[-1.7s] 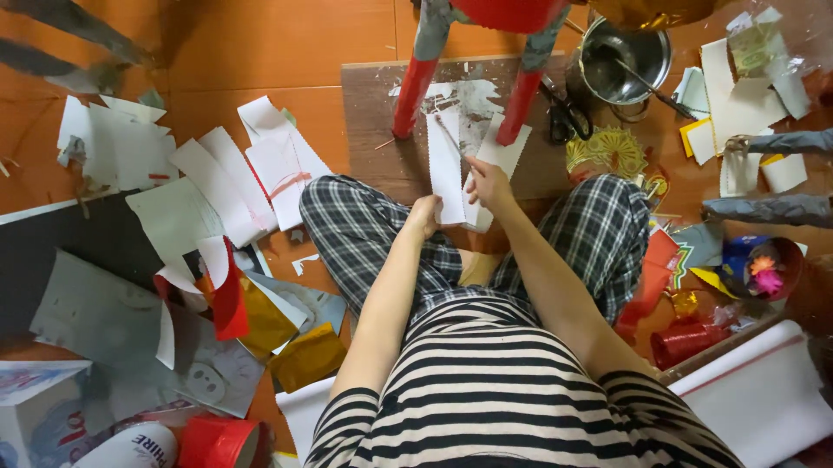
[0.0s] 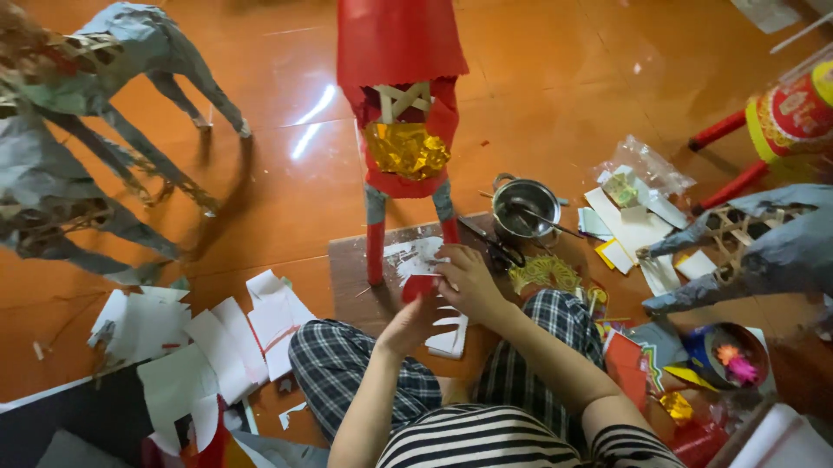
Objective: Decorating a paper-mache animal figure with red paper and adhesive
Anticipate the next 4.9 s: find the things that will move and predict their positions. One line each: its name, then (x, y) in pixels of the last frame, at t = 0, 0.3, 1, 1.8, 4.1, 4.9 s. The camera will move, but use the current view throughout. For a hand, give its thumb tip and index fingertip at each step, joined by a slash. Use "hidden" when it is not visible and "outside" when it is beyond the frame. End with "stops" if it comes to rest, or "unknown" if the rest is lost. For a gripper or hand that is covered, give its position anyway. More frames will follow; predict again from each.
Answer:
thin glue stick: (489, 196) (489, 196) hidden hidden hidden (525, 207)
red paper strip with white back: (420, 286) (414, 250) (391, 62) (386, 74) hidden (371, 113)
left hand: (425, 297)/(446, 290) (348, 259)/(358, 242) (275, 45)/(303, 57) (324, 32)/(345, 28) (368, 210)/(365, 204) (445, 299)/(436, 297)
right hand: (439, 280)/(437, 275) (479, 245)/(472, 243) (502, 33)/(481, 29) (472, 21)/(438, 27) (493, 204)/(496, 194) (529, 212)/(527, 217)

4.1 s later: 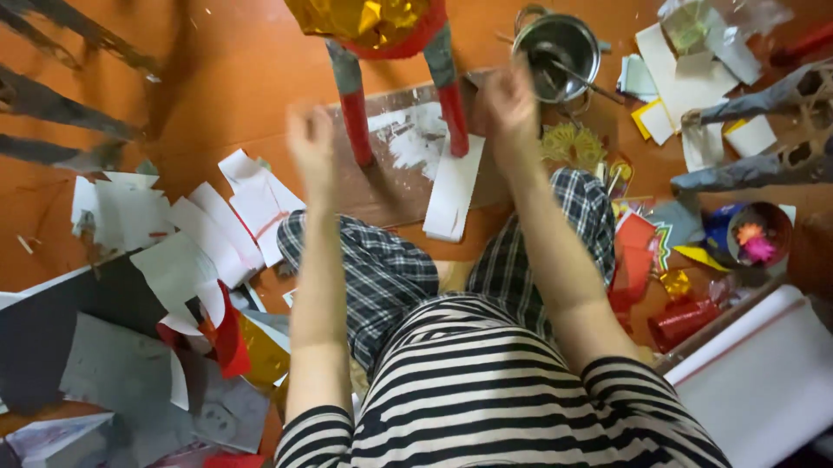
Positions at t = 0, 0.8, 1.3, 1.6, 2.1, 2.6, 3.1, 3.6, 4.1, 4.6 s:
thin glue stick: hidden (546, 79) (535, 119) (526, 162) (524, 219) (408, 188) (407, 241) (423, 244) (380, 170) (378, 169)
red paper strip with white back: (454, 186) (454, 186) (454, 186) (439, 200) (410, 206) (418, 196) (426, 197) (420, 192) (413, 193) (407, 192)
left hand: (334, 119)/(330, 108) (443, 203)/(433, 202) (438, 200)/(431, 200) (433, 211)/(429, 209) (400, 226)/(398, 220) (407, 215)/(399, 209) (403, 220)/(407, 223) (394, 213)/(397, 216) (411, 223)/(403, 216) (392, 209)/(391, 215)
right hand: (501, 91)/(506, 77) (550, 92)/(546, 99) (543, 155)/(546, 147) (533, 166)/(528, 167) (532, 226)/(524, 213) (448, 214)/(440, 198) (464, 268)/(453, 255) (475, 275)/(466, 259) (418, 195)/(413, 187) (411, 192)/(405, 183)

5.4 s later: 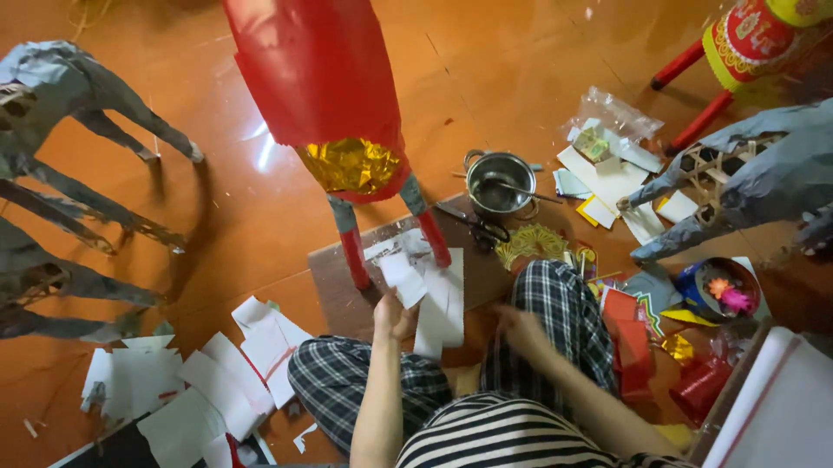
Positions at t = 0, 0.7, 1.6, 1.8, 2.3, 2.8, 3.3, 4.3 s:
red paper strip with white back: (404, 278) (403, 254) (378, 154) (335, 76) (315, 78) (319, 76) (323, 82) (326, 94)
left hand: (394, 279)/(405, 277) (388, 269)/(410, 264) (279, 214)/(269, 210) (216, 143)/(209, 140) (228, 122)/(219, 118) (238, 106)/(212, 98) (253, 107)/(236, 78) (300, 108)/(290, 85)
right hand: (503, 318)/(493, 303) (421, 267)/(418, 259) (494, 145)/(483, 128) (470, 62)/(463, 64) (402, 77)/(390, 73) (387, 74)/(374, 81) (384, 85)/(363, 87) (365, 89)/(362, 76)

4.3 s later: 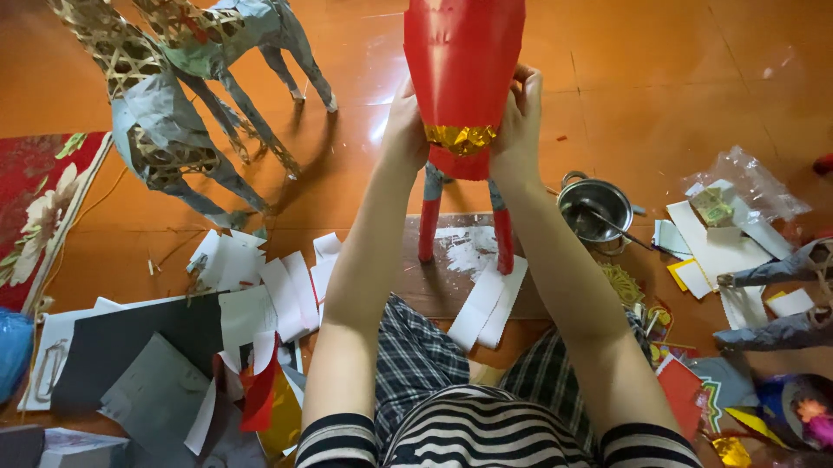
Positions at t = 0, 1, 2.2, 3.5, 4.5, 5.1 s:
red paper-mache horse: (461, 117) (461, 117) (450, 122) (459, 164) (461, 187) (456, 178)
red paper strip with white back: (461, 88) (481, 90) (446, 110) hidden hidden hidden
left hand: (439, 85)/(437, 66) (417, 79)/(464, 73) (511, 232)/(491, 210) (394, 188)/(396, 182) (288, 407)/(292, 411) (240, 349)/(235, 345)
right hand: (500, 77)/(501, 68) (531, 104)/(524, 66) (546, 319)/(552, 312) (526, 286)/(523, 284) (536, 254)/(531, 246) (594, 326)/(587, 323)

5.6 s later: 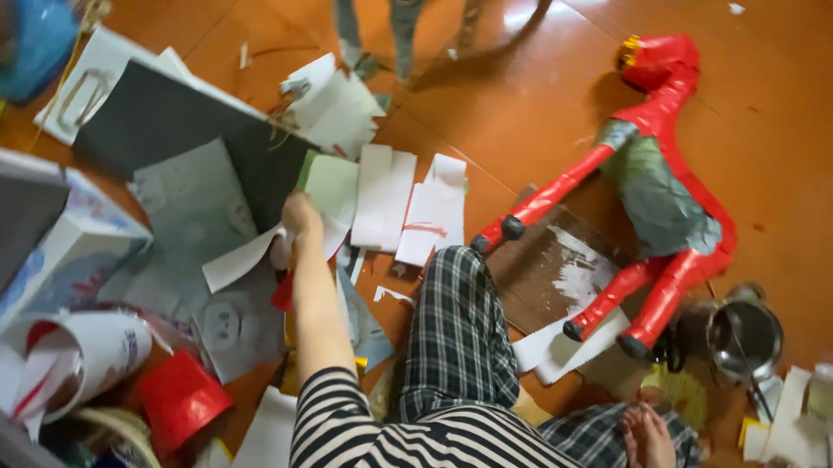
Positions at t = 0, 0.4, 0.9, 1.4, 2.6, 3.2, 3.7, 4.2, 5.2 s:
pale scrap paper sheet: (331, 190) (322, 136) (514, 286) (714, 425) (621, 295) (686, 444) (565, 296) (661, 378) (625, 345)
left hand: (298, 190)/(307, 199) (264, 167)/(274, 171) (447, 263)/(446, 266) (591, 332)/(643, 311) (516, 232)/(528, 226) (633, 363)/(649, 360) (475, 218)/(469, 224) (614, 349)/(614, 345) (574, 278)/(586, 277)
right hand: (652, 409)/(645, 398) (648, 379)/(648, 369) (579, 310)/(628, 273) (633, 341)/(639, 332) (659, 380)/(665, 362) (630, 324)/(612, 332) (688, 369)/(681, 369) (636, 309)/(624, 318) (605, 315)/(608, 308)

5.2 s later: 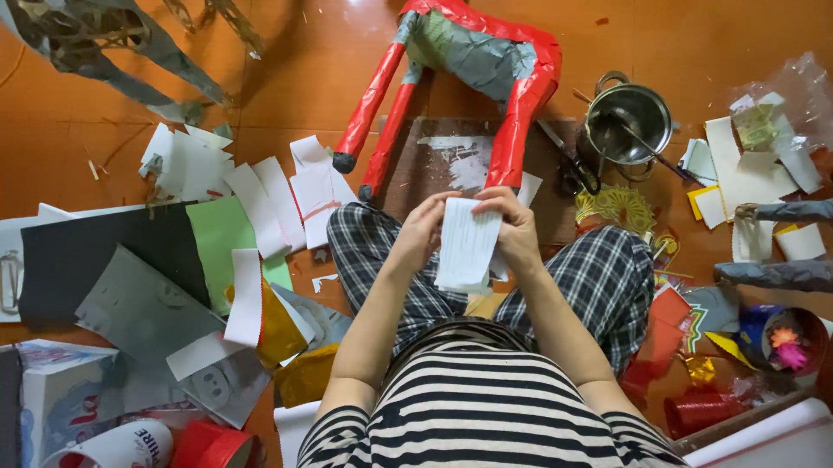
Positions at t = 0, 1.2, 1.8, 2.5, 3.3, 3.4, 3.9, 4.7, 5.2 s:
red paper-mache horse: (475, 55) (475, 55) (475, 55) (447, 87) (460, 115) (462, 116) (463, 124) (505, 221) (504, 222)
pale scrap paper sheet: (467, 243) (462, 227) (418, 217) (412, 178) hidden hidden hidden hidden hidden
left hand: (442, 202)/(456, 193) (464, 243)/(454, 210) (418, 222)/(414, 207) (419, 192)/(405, 171) (505, 194)/(503, 197) (504, 205)/(498, 202) (403, 105)/(402, 84) (321, 181)/(319, 164) (337, 164)/(337, 164)
right hand: (478, 218)/(471, 212) (468, 237)/(470, 218) (517, 203)/(512, 161) (610, 193)/(601, 180) (597, 236)/(595, 215) (594, 238)/(595, 217) (593, 238)/(603, 207) (703, 212)/(698, 193) (721, 222)/(708, 203)

